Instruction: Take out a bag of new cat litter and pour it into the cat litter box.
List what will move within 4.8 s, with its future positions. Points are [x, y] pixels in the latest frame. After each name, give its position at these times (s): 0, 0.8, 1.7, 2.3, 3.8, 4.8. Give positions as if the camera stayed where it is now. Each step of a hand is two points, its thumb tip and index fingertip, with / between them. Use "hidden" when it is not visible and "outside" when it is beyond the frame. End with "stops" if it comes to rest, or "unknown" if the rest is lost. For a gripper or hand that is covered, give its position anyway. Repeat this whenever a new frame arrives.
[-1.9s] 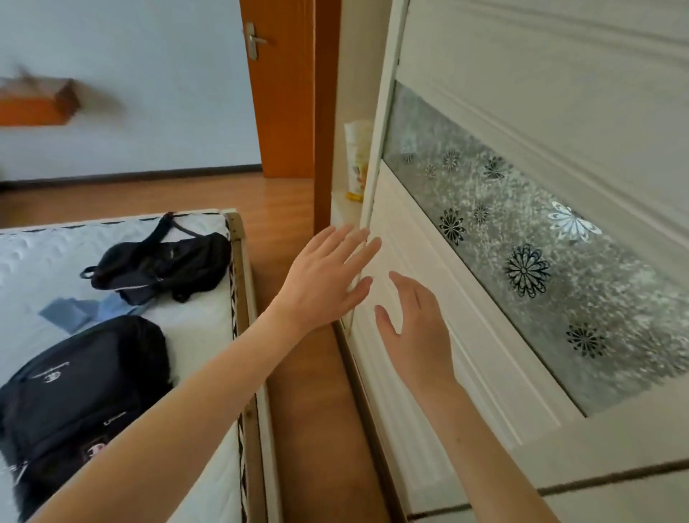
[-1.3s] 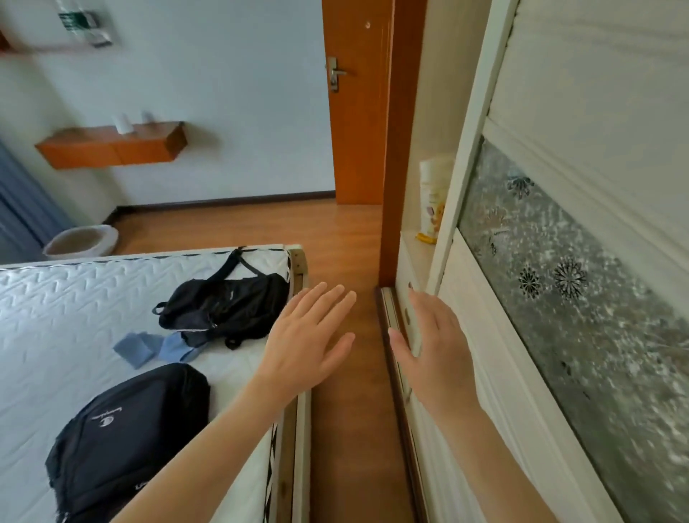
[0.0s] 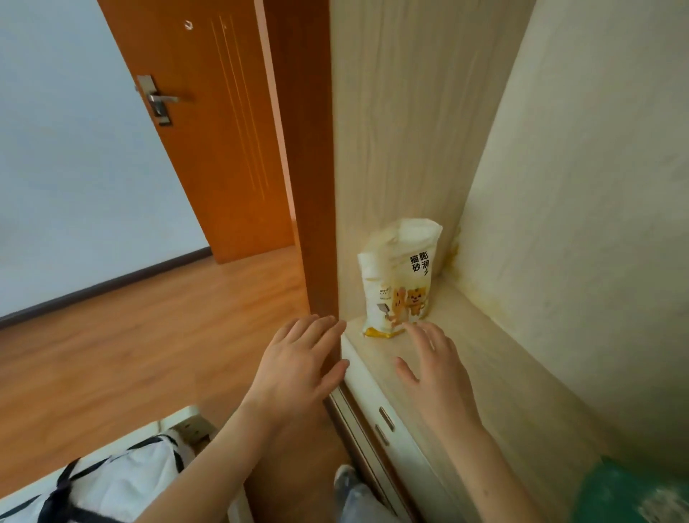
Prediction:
white and yellow cat litter bag: [398, 278] [398, 278] [394, 292] [403, 324] [397, 333] [336, 357]
left hand: [345, 360]/[342, 325] [371, 251]/[374, 226] [357, 271]/[366, 275] [358, 293]/[359, 295] [370, 335]/[379, 307] [291, 334]/[308, 316]
right hand: [397, 360]/[403, 325] [401, 256]/[406, 227] [422, 260]/[403, 244] [445, 307]/[445, 315] [403, 335]/[403, 324] [365, 325]/[352, 321]

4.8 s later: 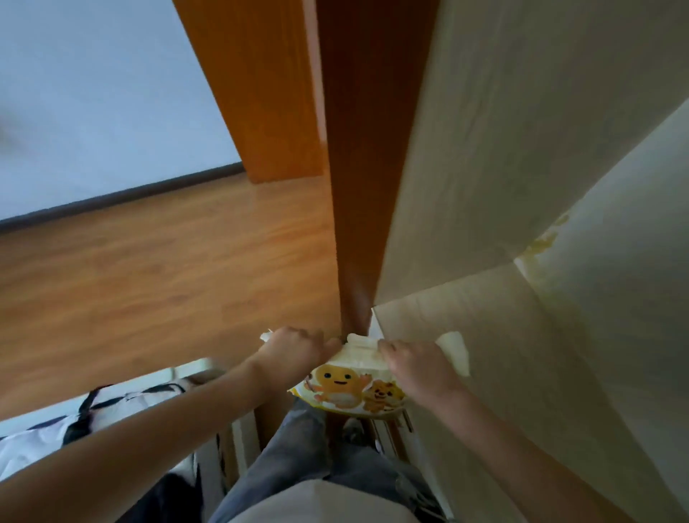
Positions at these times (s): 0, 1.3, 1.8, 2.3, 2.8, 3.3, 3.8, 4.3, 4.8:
white and yellow cat litter bag: [361, 375] outside outside outside outside outside outside outside outside
left hand: [306, 362]/[331, 340] outside outside outside outside outside outside outside outside
right hand: [406, 370]/[391, 359] outside outside outside outside outside outside outside outside

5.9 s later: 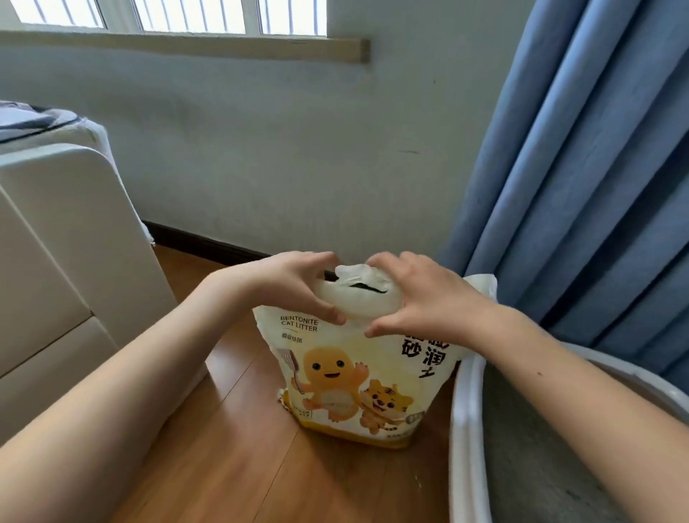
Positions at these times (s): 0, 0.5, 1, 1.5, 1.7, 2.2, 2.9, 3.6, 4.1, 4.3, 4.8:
white and yellow cat litter bag: [361, 356] [353, 345] [350, 346] [356, 344] [354, 343] [341, 340] [356, 346] [491, 361] [520, 384] stops
left hand: [348, 316]/[345, 274] [329, 257]/[337, 247] [347, 266]/[345, 255] [319, 254]/[339, 262] [345, 280]/[336, 252] [278, 302]/[283, 293] [305, 352]/[310, 347] [423, 274]/[404, 289] [434, 306]/[417, 312] [383, 322]/[384, 265] [380, 332]/[377, 323]
right hand: [360, 326]/[363, 267] [379, 255]/[376, 262] [373, 265]/[386, 257] [387, 216]/[398, 222] [384, 214]/[396, 221] [355, 224]/[373, 235] [307, 270]/[299, 272] [559, 305]/[580, 295] [471, 325]/[521, 315] [482, 325]/[536, 321] [490, 321]/[527, 331]

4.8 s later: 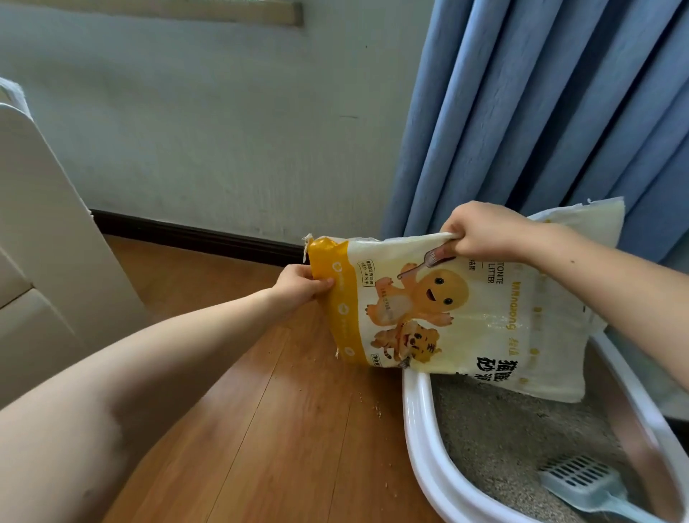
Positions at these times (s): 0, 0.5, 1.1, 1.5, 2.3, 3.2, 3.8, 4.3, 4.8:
white and yellow cat litter bag: [452, 307] [448, 274] [441, 260] [423, 242] [420, 230] [427, 252] [424, 278] [427, 282] [411, 298]
left hand: [334, 281]/[331, 276] [325, 217]/[322, 213] [321, 191]/[326, 194] [315, 161]/[317, 168] [320, 139]/[322, 149] [295, 184]/[303, 185] [302, 244]/[298, 236] [335, 245]/[316, 170] [404, 259]/[385, 263]
right hand: [424, 253]/[453, 258] [431, 225]/[470, 230] [444, 213]/[482, 221] [444, 200]/[472, 215] [453, 195]/[470, 207] [422, 198]/[462, 204] [403, 229]/[436, 232] [395, 241]/[423, 244] [409, 253]/[422, 256]

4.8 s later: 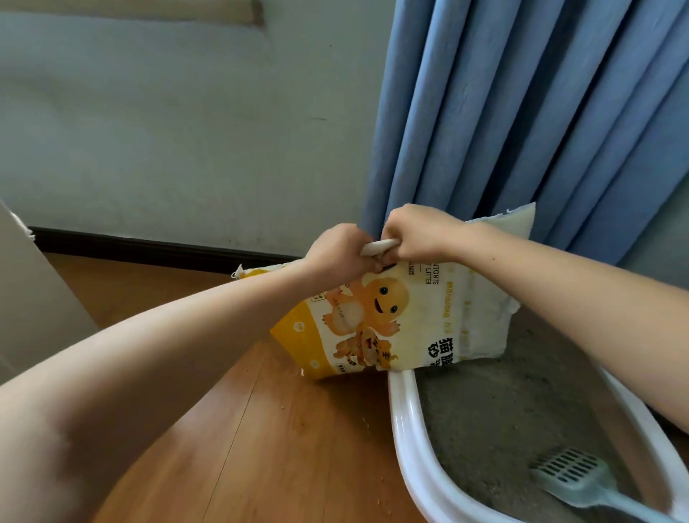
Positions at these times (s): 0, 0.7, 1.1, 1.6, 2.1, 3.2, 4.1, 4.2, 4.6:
white and yellow cat litter bag: [393, 304] [388, 289] [383, 284] [338, 270] [286, 257] [316, 269] [327, 266] [328, 264] [331, 258]
left hand: [383, 263]/[363, 268] [408, 225]/[392, 231] [420, 215]/[395, 209] [339, 193]/[325, 184] [235, 177]/[227, 178] [265, 209]/[257, 210] [276, 211]/[266, 207] [279, 192]/[253, 181] [413, 231]/[417, 210]
right hand: [387, 257]/[401, 259] [435, 212]/[439, 205] [463, 268]/[451, 240] [443, 249]/[445, 250] [374, 169]/[366, 178] [388, 186]/[396, 171] [406, 201]/[410, 204] [406, 204]/[410, 204] [423, 269]/[429, 246]

